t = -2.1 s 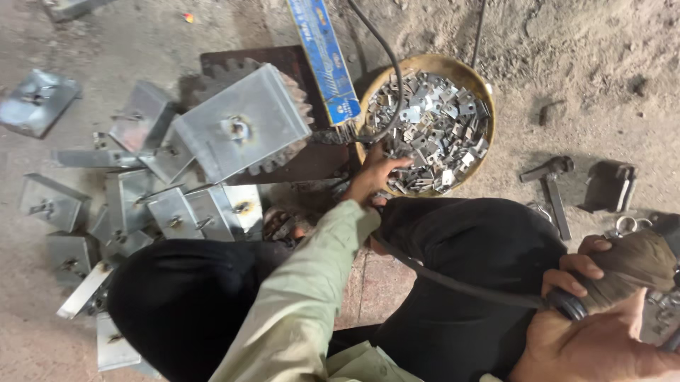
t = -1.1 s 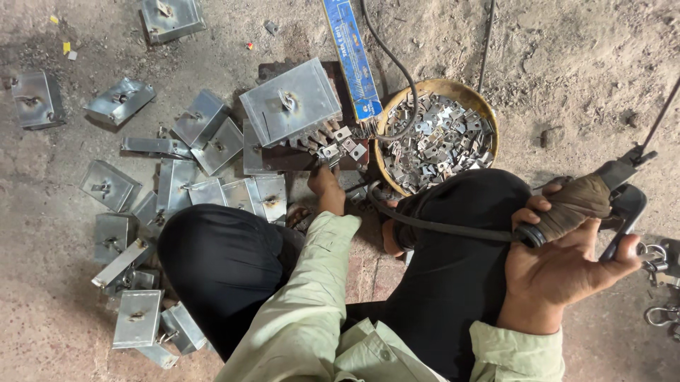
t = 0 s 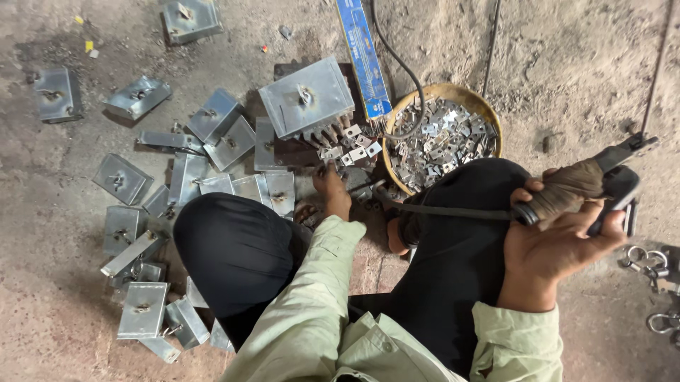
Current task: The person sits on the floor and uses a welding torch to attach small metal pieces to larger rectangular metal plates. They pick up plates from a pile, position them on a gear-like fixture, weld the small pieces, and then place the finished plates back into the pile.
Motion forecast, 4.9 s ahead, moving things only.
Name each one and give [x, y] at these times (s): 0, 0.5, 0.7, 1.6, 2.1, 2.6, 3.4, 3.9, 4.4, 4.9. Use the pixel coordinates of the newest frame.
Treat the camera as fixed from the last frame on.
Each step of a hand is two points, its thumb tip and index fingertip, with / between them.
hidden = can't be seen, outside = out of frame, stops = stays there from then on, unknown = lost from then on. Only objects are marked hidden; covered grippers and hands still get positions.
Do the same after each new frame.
welding electrode holder: [572, 188] [514, 178] [435, 172] [388, 193] [383, 203] [366, 198] [364, 196] stops
small metal tab with hole: [328, 161] [320, 132] [282, 136] [302, 112] [298, 108] [296, 108] [295, 108] [295, 107] [296, 104] [297, 102]
left hand: [331, 161]/[327, 162] [326, 142]/[320, 132] [290, 137]/[277, 127] [301, 118]/[299, 122] [294, 113]/[297, 118] [293, 113]/[297, 120] [291, 112]/[298, 118] [291, 113]/[298, 119] [293, 108]/[295, 109] [292, 110]/[294, 111]
right hand: [617, 221]/[582, 181] [487, 197]/[545, 160] [405, 194]/[462, 152] [363, 213]/[407, 173] [356, 228]/[398, 186] [348, 226]/[384, 184] [345, 220]/[379, 178] stops

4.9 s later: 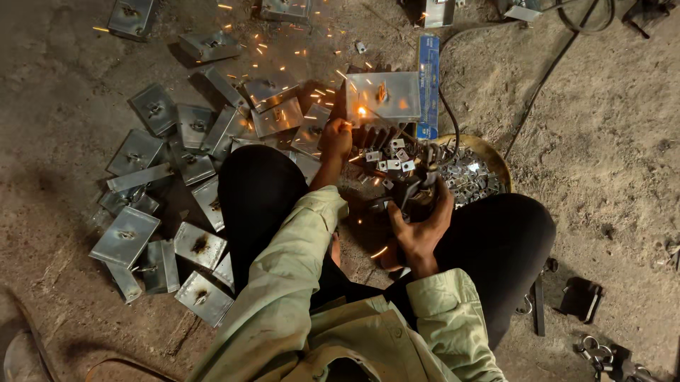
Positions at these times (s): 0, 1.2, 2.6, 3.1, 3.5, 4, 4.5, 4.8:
welding electrode holder: [421, 189] [419, 187] [479, 188] [468, 199] [464, 200] [455, 198] [458, 205] [483, 189]
rectangular steel box plate: [382, 97] [382, 97] [382, 97] [387, 104] [373, 109] [379, 113] [374, 95] [382, 94]
small metal tab with hole: [355, 120] hidden [355, 120] [360, 125] [365, 144] [407, 146] [409, 118] [419, 113]
left hand: [349, 124]/[348, 127] [349, 125]/[346, 122] [347, 124]/[348, 129] [346, 104]/[325, 103] [323, 79]/[323, 93] [348, 133]/[351, 129] [356, 122]/[357, 118] [366, 128]/[362, 117]
right hand: [393, 204]/[437, 178] [390, 202]/[433, 174] [477, 193]/[483, 180] [490, 199]/[464, 185] [489, 200]/[465, 188] [477, 196]/[461, 192] [478, 203]/[459, 197] [453, 202]/[494, 191]

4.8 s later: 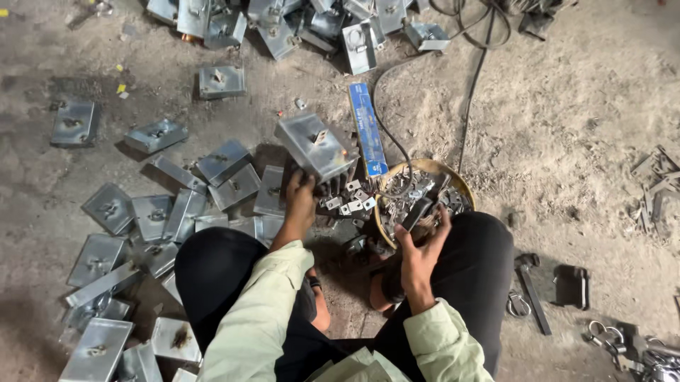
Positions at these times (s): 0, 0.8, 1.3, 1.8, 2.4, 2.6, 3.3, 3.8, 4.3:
welding electrode holder: [424, 209] [390, 230] [380, 225] [382, 223] [408, 216] [424, 210] [462, 208] [466, 206] [468, 206]
small metal tab with hole: [350, 155] [349, 156] hidden hidden hidden [348, 160] [348, 125] stops
left hand: [312, 177]/[306, 168] [316, 178]/[305, 165] [320, 175]/[310, 164] [315, 175]/[312, 168] [311, 176]/[311, 170] [310, 182]/[310, 173] [346, 214]/[341, 209] [370, 211]/[369, 205] [360, 212]/[364, 194]
right hand: [400, 229]/[435, 208] [376, 249]/[398, 217] [366, 246]/[380, 211] [368, 246]/[383, 208] [385, 234]/[421, 206] [397, 234]/[438, 208] [427, 218]/[484, 203] [430, 219]/[485, 202] [436, 214]/[487, 199]

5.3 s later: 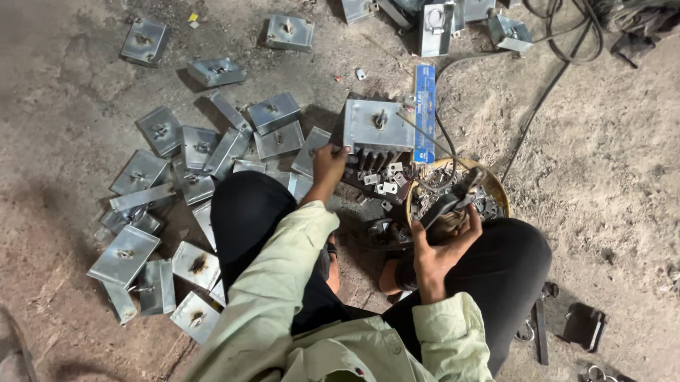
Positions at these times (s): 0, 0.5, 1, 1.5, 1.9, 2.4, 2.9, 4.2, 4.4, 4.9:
welding electrode holder: [450, 209] [421, 211] [411, 208] [409, 209] [408, 205] [411, 209] [404, 208] [458, 221] [456, 219] [432, 203]
rectangular steel box plate: [379, 124] [379, 124] [379, 124] [379, 124] [379, 124] [379, 124] [379, 124] [361, 132] [368, 127] [357, 111]
small metal tab with hole: [409, 105] [409, 105] [409, 105] [409, 105] [409, 105] [409, 105] [409, 105] [345, 101] [360, 86] [329, 81]
small metal tab with hole: [346, 151] [350, 142] [350, 141] [351, 142] [351, 140] hidden hidden [372, 162] [384, 158] [389, 129]
left hand: [348, 150]/[341, 155] [344, 142]/[342, 144] [345, 143]/[344, 145] [345, 143]/[344, 144] [343, 143]/[340, 143] [343, 144]/[340, 145] [341, 143]/[339, 145] [323, 143]/[330, 146] [335, 136]/[341, 134] [344, 136]/[343, 130]
right hand: [416, 222]/[471, 206] [391, 226]/[438, 201] [388, 227]/[430, 197] [386, 226]/[429, 199] [383, 222]/[422, 193] [385, 219]/[421, 192] [380, 222]/[417, 192] [481, 221]/[460, 209] [475, 220]/[461, 208] [407, 220]/[450, 191]

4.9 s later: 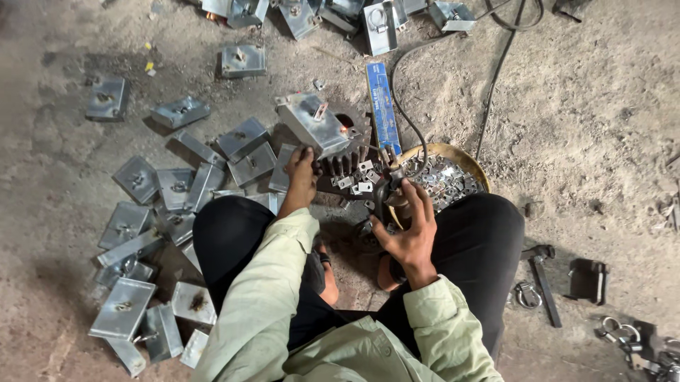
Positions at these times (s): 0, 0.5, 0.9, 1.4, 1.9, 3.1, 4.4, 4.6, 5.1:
welding electrode holder: [395, 194] [385, 190] [380, 183] [381, 185] [396, 186] [442, 177] [396, 178] [402, 170] [396, 176]
rectangular steel box plate: [204, 188] [204, 188] [204, 188] [204, 188] [204, 188] [204, 188] [204, 188] [202, 191] [205, 207]
left hand: [311, 149]/[310, 144] [316, 148]/[313, 140] [317, 147]/[315, 142] [313, 149]/[313, 140] [318, 160]/[319, 153] outside [229, 223]/[197, 218] [220, 214]/[191, 212] [211, 207]/[206, 212]
right hand: [377, 216]/[407, 179] [369, 209]/[395, 171] [364, 205]/[382, 159] [366, 201]/[386, 158] [379, 200]/[410, 167] [421, 187]/[458, 168] [413, 168]/[396, 170] [419, 165]/[404, 162] [412, 175]/[397, 167]

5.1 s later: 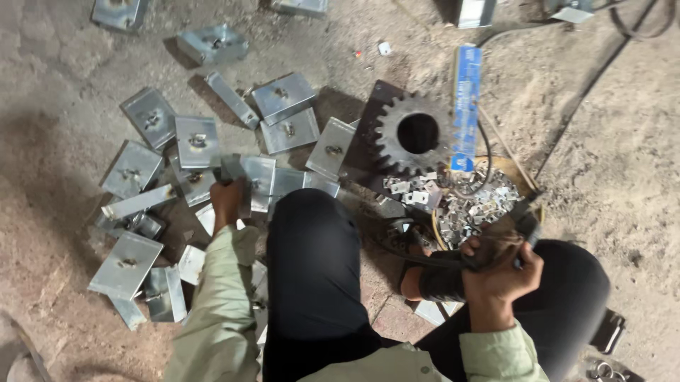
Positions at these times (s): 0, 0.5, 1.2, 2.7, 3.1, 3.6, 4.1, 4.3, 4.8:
welding electrode holder: [501, 236] [528, 261] [540, 261] [534, 263] [526, 267] [487, 251] [474, 241] [480, 242] [484, 238]
rectangular steel box plate: [236, 180] [356, 108] [416, 132] stops
small metal tab with hole: hidden hidden hidden [398, 179] [400, 177] [359, 174] [351, 157] [349, 147] [351, 139]
left hand: [240, 177]/[233, 181] [328, 82]/[324, 81] [340, 145]/[336, 145] [401, 188]/[398, 183] [408, 180]/[408, 169] [367, 175]/[360, 168] [353, 159]/[348, 146] [347, 156]/[339, 145] [350, 150]/[347, 149]
right hand: [529, 247]/[502, 221] [554, 275]/[525, 247] [566, 275]/[539, 247] [559, 277]/[524, 251] [546, 272]/[530, 250] [448, 254]/[518, 235] [436, 248]/[500, 225] [445, 243]/[508, 228] [451, 240]/[501, 224]

